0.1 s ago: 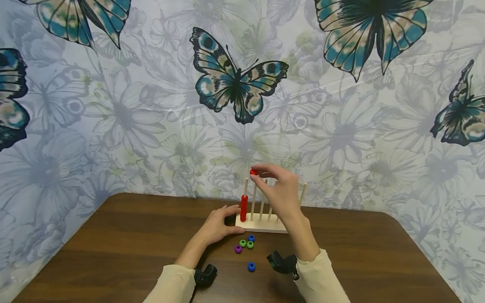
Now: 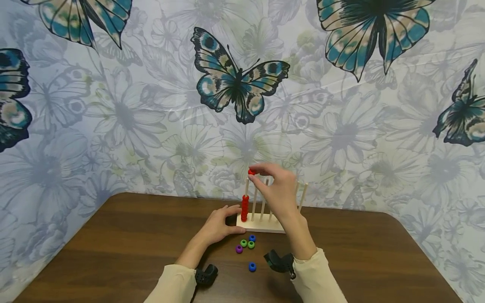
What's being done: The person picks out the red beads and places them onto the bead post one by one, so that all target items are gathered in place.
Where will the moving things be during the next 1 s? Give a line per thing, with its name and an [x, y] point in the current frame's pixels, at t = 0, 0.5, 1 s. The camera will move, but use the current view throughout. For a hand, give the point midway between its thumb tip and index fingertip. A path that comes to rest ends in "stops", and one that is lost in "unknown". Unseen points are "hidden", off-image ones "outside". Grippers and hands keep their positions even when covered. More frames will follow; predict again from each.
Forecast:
red bead: [252, 172] [248, 181] [247, 194]
right hand: [243, 173] [240, 178] [276, 178]

